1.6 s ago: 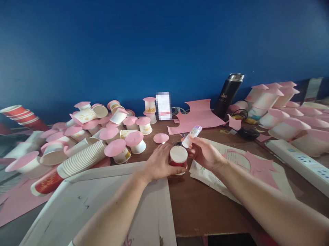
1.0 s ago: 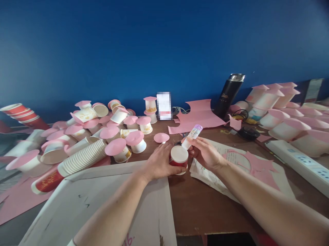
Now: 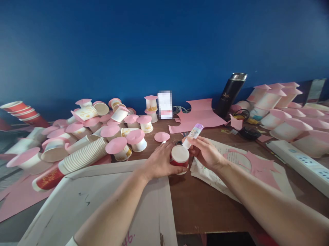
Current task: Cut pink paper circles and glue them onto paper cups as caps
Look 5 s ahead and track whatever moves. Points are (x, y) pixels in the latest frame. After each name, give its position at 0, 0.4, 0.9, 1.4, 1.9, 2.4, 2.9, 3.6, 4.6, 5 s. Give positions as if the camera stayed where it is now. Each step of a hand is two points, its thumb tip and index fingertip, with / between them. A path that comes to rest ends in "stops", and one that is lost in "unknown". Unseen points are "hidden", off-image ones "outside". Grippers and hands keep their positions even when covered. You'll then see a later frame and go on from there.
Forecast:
white and purple glue stick: (193, 136) (193, 135) (193, 135) (193, 135) (187, 139) (185, 143) (188, 140) (184, 143) stops
right hand: (188, 137)/(186, 144) (187, 139)/(183, 143) (186, 138)/(185, 143) (184, 140)/(188, 145) (179, 148)/(180, 142) (177, 151)/(176, 149) (183, 147)/(179, 145) (178, 150)/(175, 144) (180, 153)/(179, 149) (181, 151)/(180, 150)

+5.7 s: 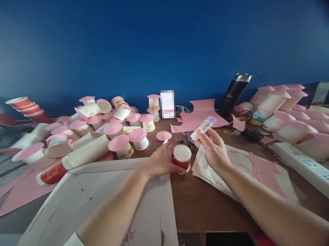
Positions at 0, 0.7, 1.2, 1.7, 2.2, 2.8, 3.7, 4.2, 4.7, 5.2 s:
white and purple glue stick: (203, 128) (202, 130) (199, 130) (196, 132) (201, 129) (201, 132) (201, 132) (200, 133) (198, 130) (181, 120)
purple glue stick cap: hidden (170, 146) (173, 139) (176, 139) (176, 138) (173, 135) (178, 136) (179, 136) (186, 130) (171, 120)
left hand: (188, 174)/(184, 144) (170, 148)/(174, 140) (174, 143)/(175, 138) (176, 143)/(178, 137) (175, 142)/(176, 136) (174, 136)/(172, 134) (178, 140)/(175, 134) (180, 138)/(177, 134) (167, 138)/(169, 138) (168, 139)/(167, 140)
right hand: (198, 131)/(194, 131) (195, 131)/(192, 133) (189, 135)/(189, 133) (187, 136)/(186, 132) (190, 134)/(190, 130) (188, 135)/(187, 132) (188, 137)/(186, 138) (186, 136)/(183, 137) (196, 129)/(193, 133) (190, 134)/(188, 135)

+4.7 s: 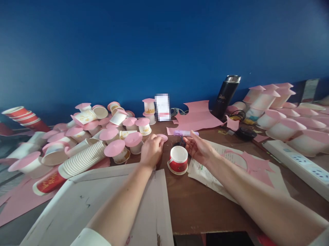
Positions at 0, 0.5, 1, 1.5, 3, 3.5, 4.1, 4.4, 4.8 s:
white and purple glue stick: (188, 133) (170, 125) stops
purple glue stick cap: (178, 133) (162, 124) stops
pink paper circle: (162, 137) (162, 137) (162, 137) (163, 132) (178, 151) (179, 155) stops
left hand: (162, 141)/(164, 141) (164, 142)/(163, 143) (161, 141)/(163, 141) (163, 137)/(165, 133) (173, 150)/(170, 157) (174, 152)/(168, 160) stops
right hand: (190, 131)/(188, 135) (185, 136)/(182, 137) (183, 137)/(181, 139) (186, 134)/(183, 138) (188, 144)/(193, 149) (187, 152)/(191, 154) (186, 152)/(193, 155) (186, 153)/(192, 156) (185, 152)/(189, 157)

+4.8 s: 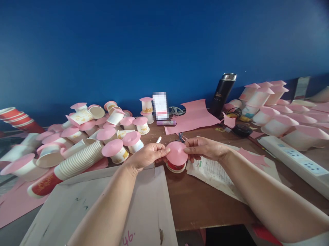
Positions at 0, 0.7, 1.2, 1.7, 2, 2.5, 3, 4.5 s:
left hand: (172, 149)/(167, 158) (172, 150)/(167, 157) (172, 151)/(166, 157) (172, 151)/(167, 154) (172, 151)/(168, 154) (168, 145)/(167, 144) (175, 154)/(176, 140) (173, 156)/(173, 143)
right hand: (183, 150)/(187, 154) (183, 150)/(186, 154) (183, 150)/(186, 155) (183, 150)/(186, 155) (183, 150)/(186, 155) (184, 139)/(185, 147) (176, 166)/(169, 140) (175, 158)/(169, 141)

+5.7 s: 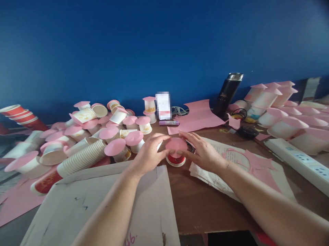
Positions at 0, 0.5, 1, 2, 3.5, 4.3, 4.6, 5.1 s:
left hand: (175, 149)/(172, 138) (168, 142)/(167, 136) (170, 144)/(169, 138) (164, 146)/(172, 141) (173, 150)/(177, 133) (174, 151)/(172, 132) (179, 165)/(167, 131) (174, 153)/(173, 137)
right hand: (179, 152)/(178, 133) (185, 139)/(179, 135) (183, 141)/(178, 136) (192, 148)/(181, 135) (178, 153)/(178, 133) (181, 148)/(181, 130) (200, 128)/(194, 127) (196, 130)/(190, 130)

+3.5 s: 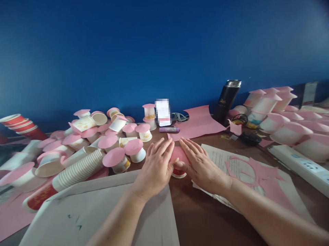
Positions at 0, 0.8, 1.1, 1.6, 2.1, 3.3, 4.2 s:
red paper cup: (179, 169) (179, 169) (179, 170) (178, 161) (163, 151) (159, 150) (163, 149)
pink paper circle: (178, 155) (179, 156) (179, 157) (179, 154) (164, 141) (161, 138) (166, 135)
black-handled scissors: hidden hidden (192, 153) (192, 153) (192, 153) (185, 147) (204, 137)
left hand: (174, 161)/(178, 142) (175, 162)/(173, 141) (181, 176)/(168, 139) (176, 163)/(173, 146) (169, 152)/(159, 138) (167, 149)/(155, 136) (155, 138)/(163, 143)
right hand: (180, 163)/(179, 142) (182, 158)/(182, 139) (202, 137)/(195, 135) (198, 139)/(191, 138) (194, 144)/(192, 138) (191, 152)/(187, 146) (194, 140)/(195, 143)

